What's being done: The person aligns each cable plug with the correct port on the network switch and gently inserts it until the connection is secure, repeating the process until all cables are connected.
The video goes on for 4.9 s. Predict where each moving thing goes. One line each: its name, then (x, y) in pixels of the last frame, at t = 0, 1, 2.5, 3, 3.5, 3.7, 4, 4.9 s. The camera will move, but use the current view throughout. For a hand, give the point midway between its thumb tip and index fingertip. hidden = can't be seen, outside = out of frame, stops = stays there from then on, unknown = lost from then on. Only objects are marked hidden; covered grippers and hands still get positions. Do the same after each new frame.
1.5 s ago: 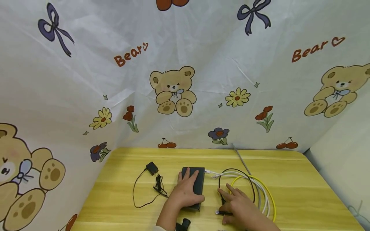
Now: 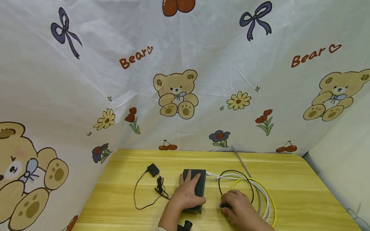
black network cable: (238, 171) (234, 167) (236, 165) (236, 164) (235, 161) (234, 161) (234, 158) (233, 157)
right hand: (224, 209) (224, 192) (215, 185) (216, 181) (215, 182) (214, 182) (214, 182) (211, 182)

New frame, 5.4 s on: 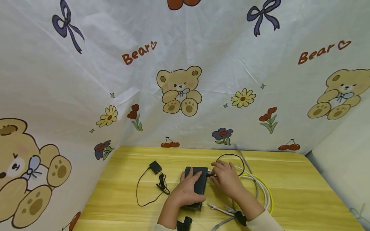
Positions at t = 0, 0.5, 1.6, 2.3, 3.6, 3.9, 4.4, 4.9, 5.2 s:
white network cable: (265, 191) (265, 191) (265, 191) (267, 193) (267, 186) (266, 184) (262, 184) stops
right hand: (215, 178) (217, 180) (222, 209) (226, 211) (228, 183) (223, 184) (218, 183) (214, 180) (215, 182)

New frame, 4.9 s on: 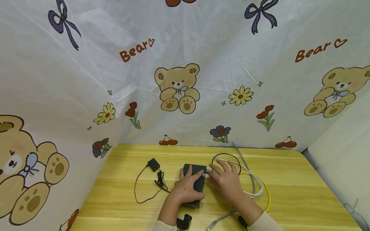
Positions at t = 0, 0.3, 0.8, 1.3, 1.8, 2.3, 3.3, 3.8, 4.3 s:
right hand: (212, 177) (212, 180) (213, 184) (213, 184) (212, 185) (213, 183) (211, 189) (210, 192) (211, 183)

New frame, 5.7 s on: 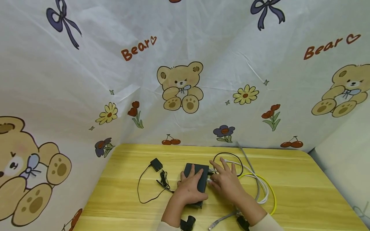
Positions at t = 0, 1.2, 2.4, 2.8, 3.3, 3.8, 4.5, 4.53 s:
right hand: (213, 184) (214, 186) (235, 218) (227, 221) (213, 229) outside (216, 223) (216, 222)

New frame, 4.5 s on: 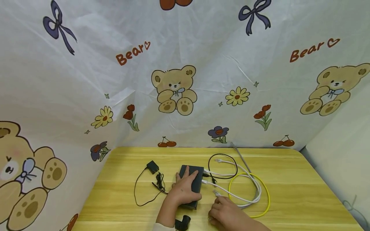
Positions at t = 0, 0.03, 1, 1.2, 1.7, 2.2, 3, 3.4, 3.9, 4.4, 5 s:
gray network cable: (257, 191) (257, 191) (258, 193) (258, 193) (258, 193) (256, 193) (262, 191) (263, 193) (262, 193) (262, 194) (263, 199)
right hand: (212, 221) (212, 221) (220, 227) (221, 227) (216, 216) (214, 212) (217, 204) (222, 211) (227, 218) (226, 212) (217, 195)

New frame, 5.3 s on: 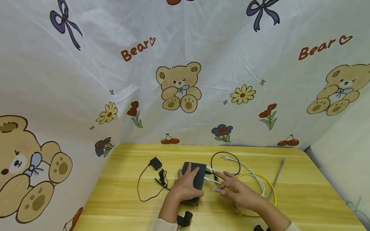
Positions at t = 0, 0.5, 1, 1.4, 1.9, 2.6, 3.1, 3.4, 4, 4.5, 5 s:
gray network cable: (268, 198) (266, 201) (262, 204) (261, 203) (261, 202) (260, 200) (259, 198) (259, 198) (263, 196) stops
right hand: (222, 193) (218, 192) (215, 192) (215, 190) (216, 188) (214, 186) (214, 185) (215, 185) (225, 193) (234, 204) (228, 198)

